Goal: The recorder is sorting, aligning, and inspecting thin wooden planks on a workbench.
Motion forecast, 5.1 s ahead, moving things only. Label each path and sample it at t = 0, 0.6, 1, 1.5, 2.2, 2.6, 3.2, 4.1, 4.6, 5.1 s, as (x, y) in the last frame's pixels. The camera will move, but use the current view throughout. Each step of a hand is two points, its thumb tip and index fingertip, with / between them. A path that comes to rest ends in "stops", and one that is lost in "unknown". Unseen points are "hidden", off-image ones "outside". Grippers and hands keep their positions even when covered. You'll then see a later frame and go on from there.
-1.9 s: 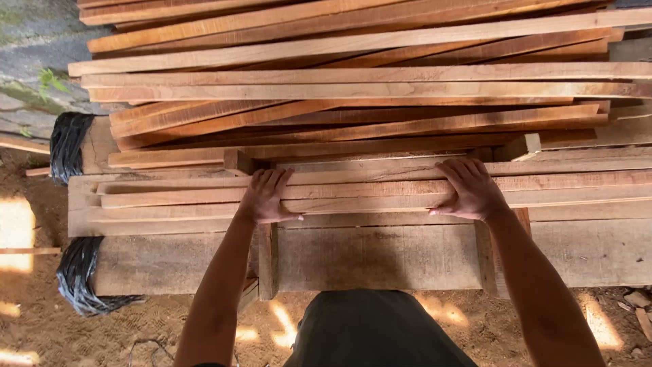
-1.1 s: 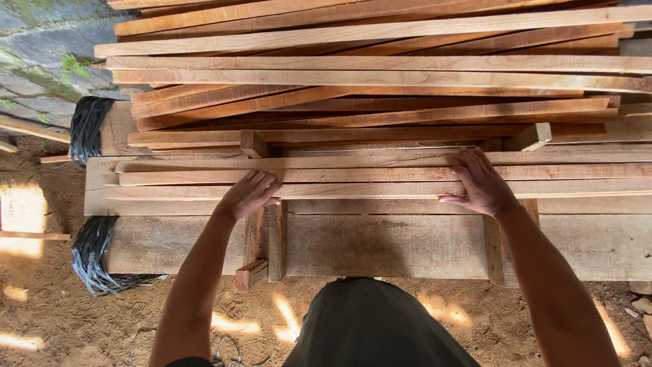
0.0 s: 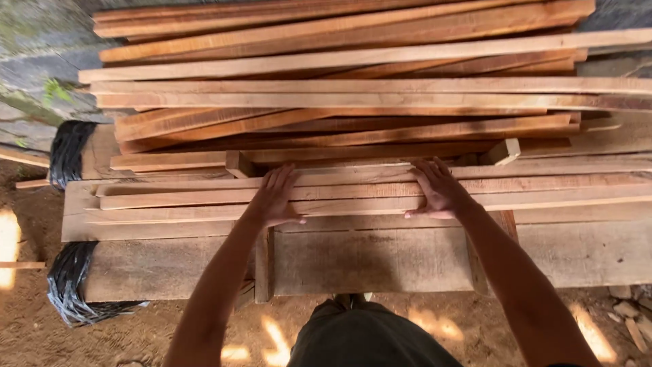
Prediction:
thin wooden plank with a dark-streaked end: (372, 100) (372, 100) (372, 100) (372, 100) (380, 64) (382, 68) (398, 98) (377, 241) (380, 231) (377, 222)
left hand: (305, 225)/(301, 174) (312, 218)/(311, 169) (316, 189)/(305, 175) (308, 182)/(303, 179) (300, 107)/(293, 96) (294, 114)/(292, 87) (293, 131)/(287, 111) (292, 248)/(284, 232) (294, 240)/(280, 230) (288, 238)/(286, 233)
right hand: (408, 215)/(408, 169) (400, 208)/(400, 157) (403, 199)/(405, 165) (405, 173)/(417, 174) (421, 102)/(432, 79) (427, 95)/(429, 76) (448, 108)/(455, 95) (412, 241)/(413, 223) (412, 231)/(429, 215) (427, 221)/(431, 218)

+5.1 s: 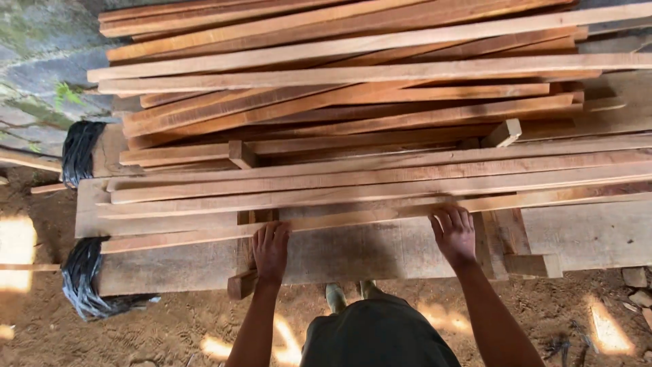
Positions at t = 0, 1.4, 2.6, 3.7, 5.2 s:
thin pale pinkish wooden plank: (372, 73) (372, 73) (372, 73) (363, 64) (367, 124)
left hand: (290, 232)/(289, 227) (298, 224)/(308, 217) (325, 179)/(320, 167) (302, 85)/(296, 70) (280, 142)/(268, 129)
right hand: (429, 215)/(433, 212) (421, 216)/(425, 209) (398, 203)/(391, 156) (428, 72)/(435, 48) (436, 116)/(453, 104)

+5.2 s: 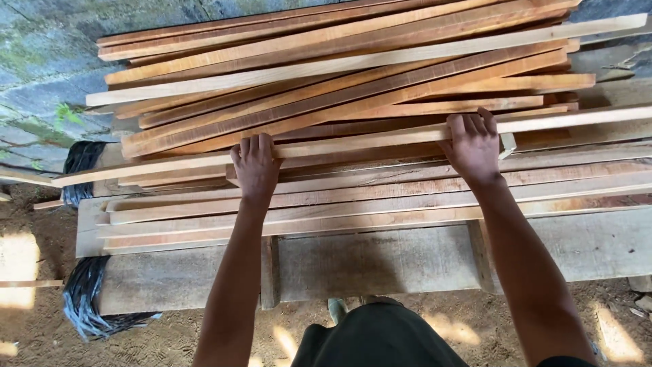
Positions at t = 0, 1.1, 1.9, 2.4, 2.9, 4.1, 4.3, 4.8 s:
bundle of thin wooden planks: (373, 193) (373, 193) (373, 193) (373, 193) (373, 193) (370, 206) stops
thin pale pinkish wooden plank: (367, 141) (372, 228) (374, 224) (372, 224) (374, 222) (371, 226) stops
left hand: (281, 160)/(269, 148) (303, 247)/(296, 230) (291, 240)/(290, 233) (281, 239)/(280, 230) (283, 240)/(281, 230) (313, 242)/(314, 194) (319, 245)/(314, 194) (339, 229)/(320, 186)
right hand: (436, 134)/(452, 122) (431, 236)/(437, 218) (428, 229)/(436, 222) (434, 226)/(439, 219) (434, 229)/(440, 219) (403, 239)/(401, 188) (394, 227)/(406, 181) (395, 223)/(403, 178)

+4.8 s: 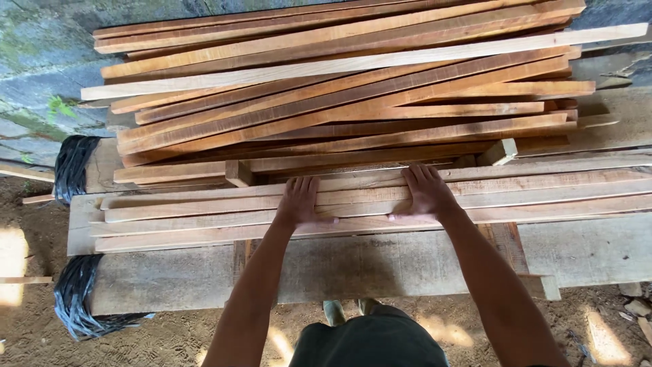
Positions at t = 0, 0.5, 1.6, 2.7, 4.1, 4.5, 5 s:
thin cream-colored wooden plank: (362, 62) (362, 62) (362, 62) (367, 79) (380, 229) (377, 227) (373, 224)
left hand: (337, 224)/(318, 180) (327, 196)/(315, 179) (301, 104)/(293, 112) (278, 91)/(275, 85) (315, 242)/(303, 226) (294, 242)/(295, 236) (307, 236)/(300, 220)
right hand: (393, 218)/(401, 172) (404, 180)/(412, 173) (433, 87)/(438, 92) (431, 71)/(437, 62) (431, 234)/(446, 217) (442, 228)/(447, 220) (437, 226)/(446, 205)

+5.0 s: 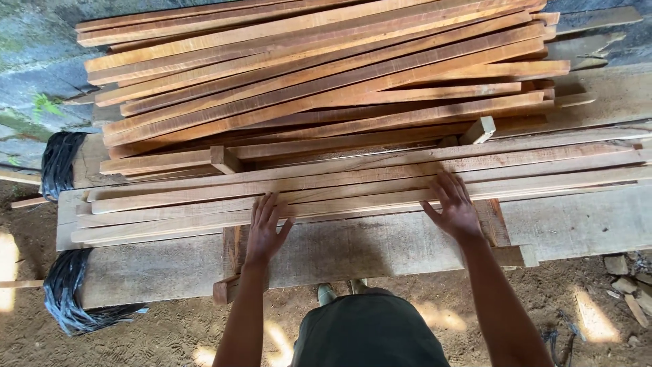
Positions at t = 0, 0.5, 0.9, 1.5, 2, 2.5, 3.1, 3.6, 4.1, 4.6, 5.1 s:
thin cream-colored wooden plank: (359, 203) (358, 200) (356, 200) (352, 200) (360, 202) (366, 193) (379, 195) (385, 194) (380, 195) (374, 195) (380, 199)
left hand: (295, 217)/(287, 201) (301, 205)/(291, 175) (296, 218)/(290, 175) (268, 219)/(259, 175) (377, 214)/(373, 166) (397, 208)/(396, 158) (429, 201)/(433, 152) (439, 201)/(446, 152) (444, 199)/(456, 153) (432, 201)/(444, 151) (433, 202)/(446, 152)
right hand: (421, 203)/(428, 181) (407, 181)/(409, 153) (408, 179)/(410, 152) (403, 183)/(407, 154) (411, 182)/(418, 156) (416, 188)/(423, 149) (518, 190)/(522, 145) (521, 188)/(528, 140) (531, 190)/(519, 145) (569, 180)/(547, 148) (543, 193)/(543, 139)

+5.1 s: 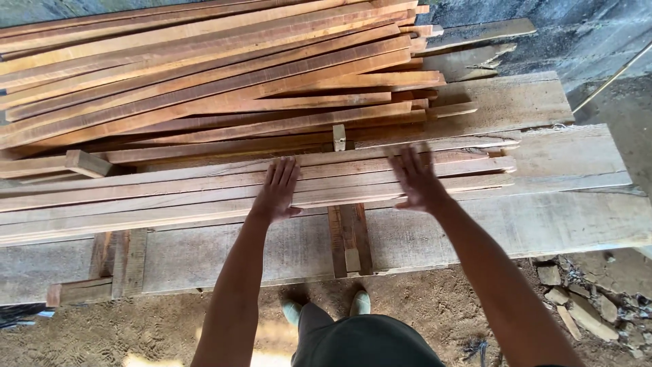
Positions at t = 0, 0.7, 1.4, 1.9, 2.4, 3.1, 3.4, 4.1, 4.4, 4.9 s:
bundle of thin wooden planks: (222, 192) (227, 190) (229, 193) (224, 188) (210, 193) (206, 196) (207, 191) (200, 199) (170, 196) (142, 197)
thin cream-colored wooden plank: (220, 211) (227, 209) (229, 211) (226, 205) (211, 212) (205, 212) (207, 210) (203, 216) (172, 213) (143, 215)
left hand: (297, 213)/(298, 165) (299, 213)/(299, 165) (168, 231)/(159, 187) (171, 226)/(159, 180) (157, 228)/(146, 187) (158, 230)/(147, 185) (157, 227)/(147, 180) (106, 241)/(94, 198) (39, 243)/(16, 198) (24, 245)/(15, 203)
right hand: (397, 206)/(387, 154) (360, 206)/(357, 158) (360, 209)/(357, 156) (233, 223)/(213, 173) (227, 219)/(209, 174) (187, 226)/(173, 177) (187, 225)/(173, 176) (198, 232)/(182, 179) (131, 234)/(123, 178) (100, 233)/(91, 186)

